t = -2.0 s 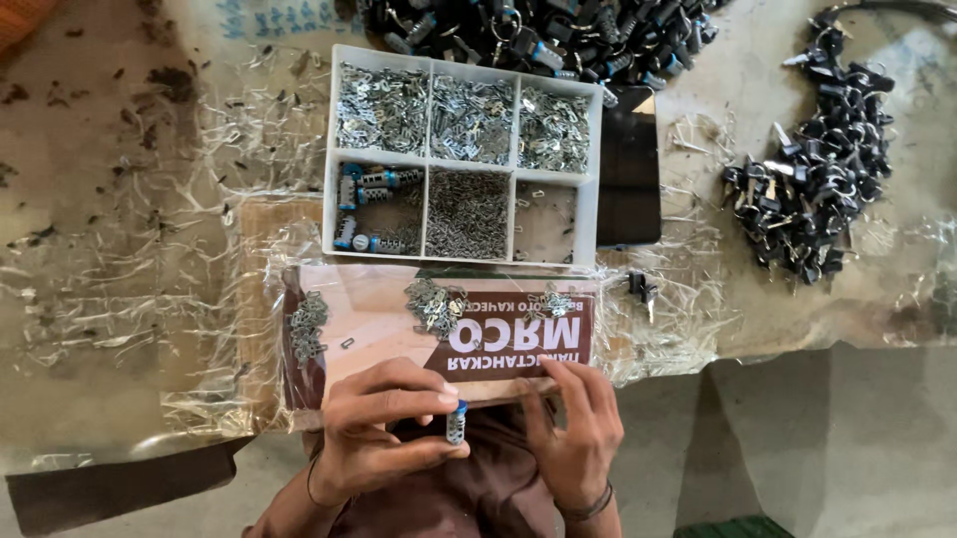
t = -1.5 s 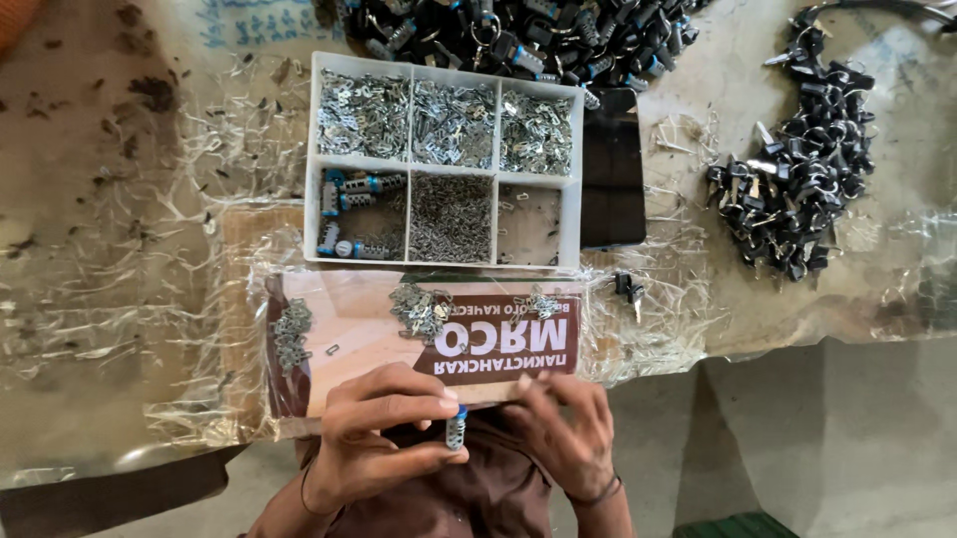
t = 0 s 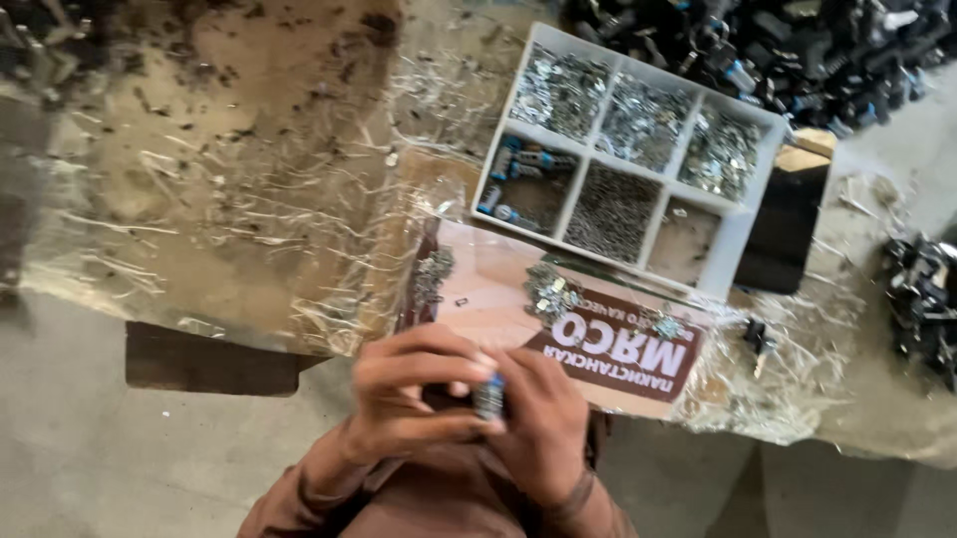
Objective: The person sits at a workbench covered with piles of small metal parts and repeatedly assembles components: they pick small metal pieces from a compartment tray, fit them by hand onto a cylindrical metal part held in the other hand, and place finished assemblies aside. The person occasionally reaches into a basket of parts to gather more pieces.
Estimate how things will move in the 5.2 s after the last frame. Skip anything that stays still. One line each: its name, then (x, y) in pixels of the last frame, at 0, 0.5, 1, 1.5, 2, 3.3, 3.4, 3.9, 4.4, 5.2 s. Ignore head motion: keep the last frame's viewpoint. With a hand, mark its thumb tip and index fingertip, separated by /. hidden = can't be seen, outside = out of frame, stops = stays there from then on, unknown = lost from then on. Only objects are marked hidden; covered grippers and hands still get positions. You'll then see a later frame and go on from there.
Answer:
lock cylinder with blue cap: (489, 396) (505, 407) (587, 429) (595, 426) (590, 430) (453, 367) (487, 386) (551, 424) (573, 419) (596, 420)
left hand: (487, 429)/(480, 370) (505, 433)/(502, 378) (569, 450)/(586, 404) (579, 445)/(596, 407) (572, 446)/(595, 409) (457, 396)/(442, 342) (486, 413)/(479, 360) (538, 444)/(547, 391) (559, 441)/(570, 394) (582, 427)/(610, 405)
right hand: (478, 399)/(497, 352) (565, 421)/(566, 410) (605, 445)/(625, 447) (611, 440)/(612, 441) (597, 440)/(607, 440) (515, 396)/(513, 380) (524, 416)/(532, 407) (545, 449)/(558, 442) (596, 447)/(603, 440) (598, 431)/(609, 412)

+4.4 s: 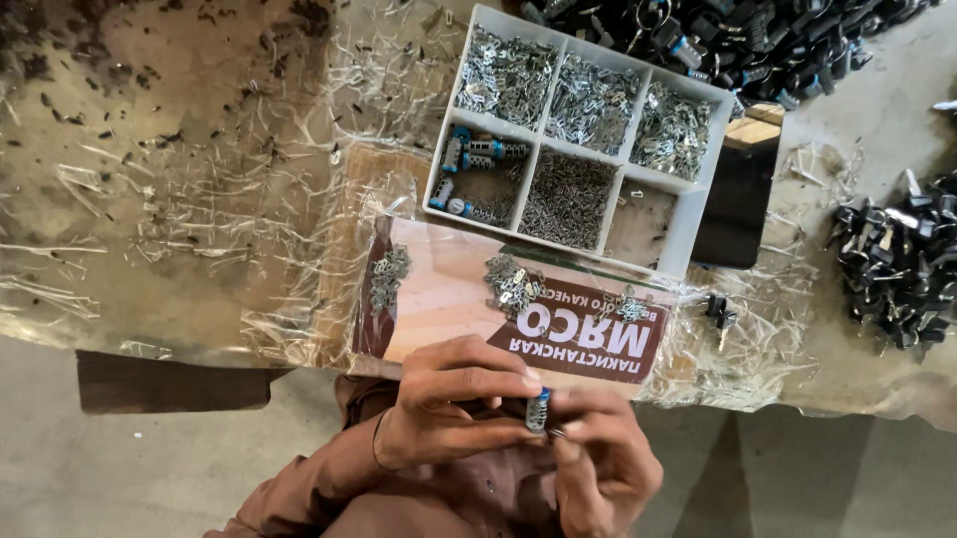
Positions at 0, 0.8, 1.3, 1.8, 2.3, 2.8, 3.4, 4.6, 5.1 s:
lock cylinder with blue cap: (537, 409) (563, 407) (580, 365) (586, 382) (566, 384) hidden hidden hidden hidden
black-headed keys on a ring: (719, 312) (719, 312) (722, 327) (630, 401) (597, 388) hidden hidden hidden hidden
left hand: (525, 433)/(532, 385) (549, 416)/(574, 392) (559, 373)/(581, 352) (572, 388)/(591, 367) (559, 398)/(572, 369) (449, 341)/(440, 325) (532, 324)/(534, 245) (494, 298)/(531, 246) (506, 326)/(532, 251)
right hand: (564, 434)/(570, 426) (567, 417)/(577, 397) (712, 341)/(734, 325) (629, 405)/(634, 386) (589, 398)/(598, 376) (720, 292)/(831, 218) (512, 349)/(531, 326) (468, 348)/(524, 286) (515, 292)/(533, 254)

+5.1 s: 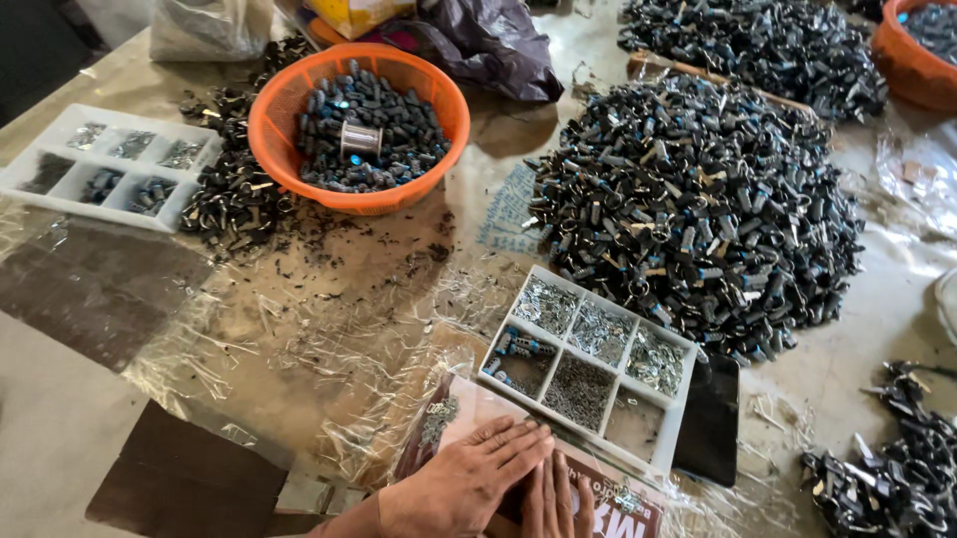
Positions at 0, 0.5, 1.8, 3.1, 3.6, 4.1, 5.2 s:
left hand: (514, 502)/(544, 440) outside/(617, 516) (517, 410)/(533, 406) (576, 404)/(577, 363) (572, 400)/(575, 366) (571, 402)/(585, 373) (582, 407)/(575, 368)
right hand: (525, 487)/(545, 454) (520, 489)/(548, 445) (565, 510)/(611, 482) (594, 390)/(594, 392) (588, 405)/(591, 390) (590, 409)/(597, 398) (591, 391)/(589, 394)

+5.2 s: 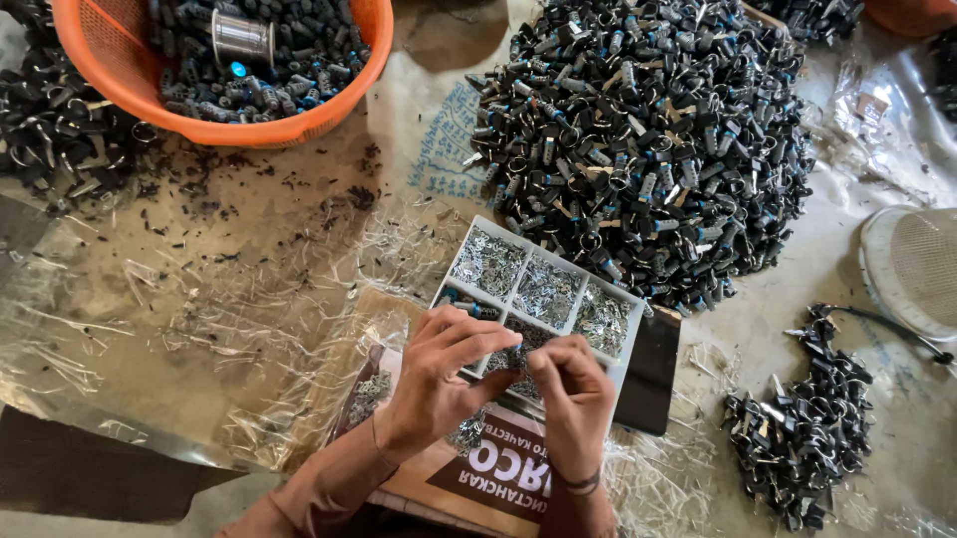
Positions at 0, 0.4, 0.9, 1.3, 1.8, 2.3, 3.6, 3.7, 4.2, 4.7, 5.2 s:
lock cylinder with blue cap: (516, 356) (513, 361) (517, 365) (519, 369) (517, 371) (520, 378) (514, 360) stops
left hand: (519, 376)/(514, 337) (514, 380)/(512, 342) (518, 382)/(519, 344) (514, 389)/(517, 348) (518, 392)/(516, 350) (519, 404)/(522, 363) (513, 380)/(514, 340) (511, 379)/(515, 342) (516, 381)/(517, 339) (511, 377)/(511, 335) (509, 373)/(516, 337)
right hand: (530, 354)/(528, 356) (524, 359)/(524, 363) (530, 362)/(525, 364) (539, 364)/(529, 370) (533, 365)/(527, 370) (554, 374)/(558, 366) (534, 366)/(528, 366) (531, 368)/(527, 366) (539, 344)/(546, 339) (535, 355)/(533, 353) (528, 356)/(529, 352)

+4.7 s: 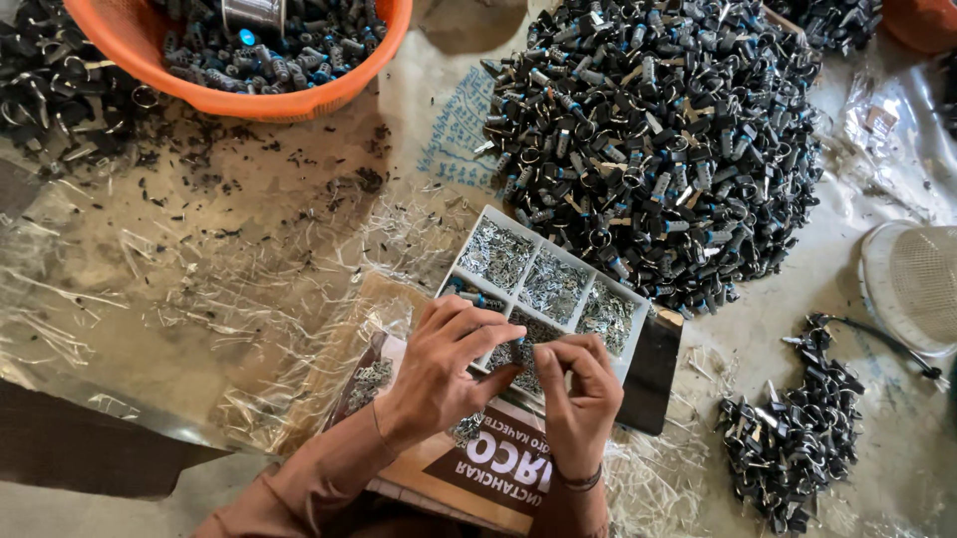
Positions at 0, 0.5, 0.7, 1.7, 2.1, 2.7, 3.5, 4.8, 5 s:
lock cylinder with blue cap: (517, 350) (520, 352) (520, 351) (518, 344) (519, 343) (524, 354) (522, 354) (497, 351) (492, 355)
black-headed keys on a ring: hidden hidden hidden hidden hidden hidden hidden (829, 330) (806, 410)
left hand: (516, 370)/(519, 328) (513, 367)/(523, 331) (516, 367)/(526, 331) (512, 360)/(523, 322) (505, 355)/(522, 326) (518, 372)/(529, 334) (516, 373)/(525, 333) (501, 365)/(494, 325) (494, 375)/(487, 333)
right hand: (540, 349)/(538, 348) (533, 350)/(535, 346) (530, 353)/(532, 348) (530, 349)/(532, 340) (524, 356)/(527, 343) (527, 351)/(536, 341) (531, 355)/(534, 352) (800, 344)/(804, 334) (808, 417)/(811, 403)

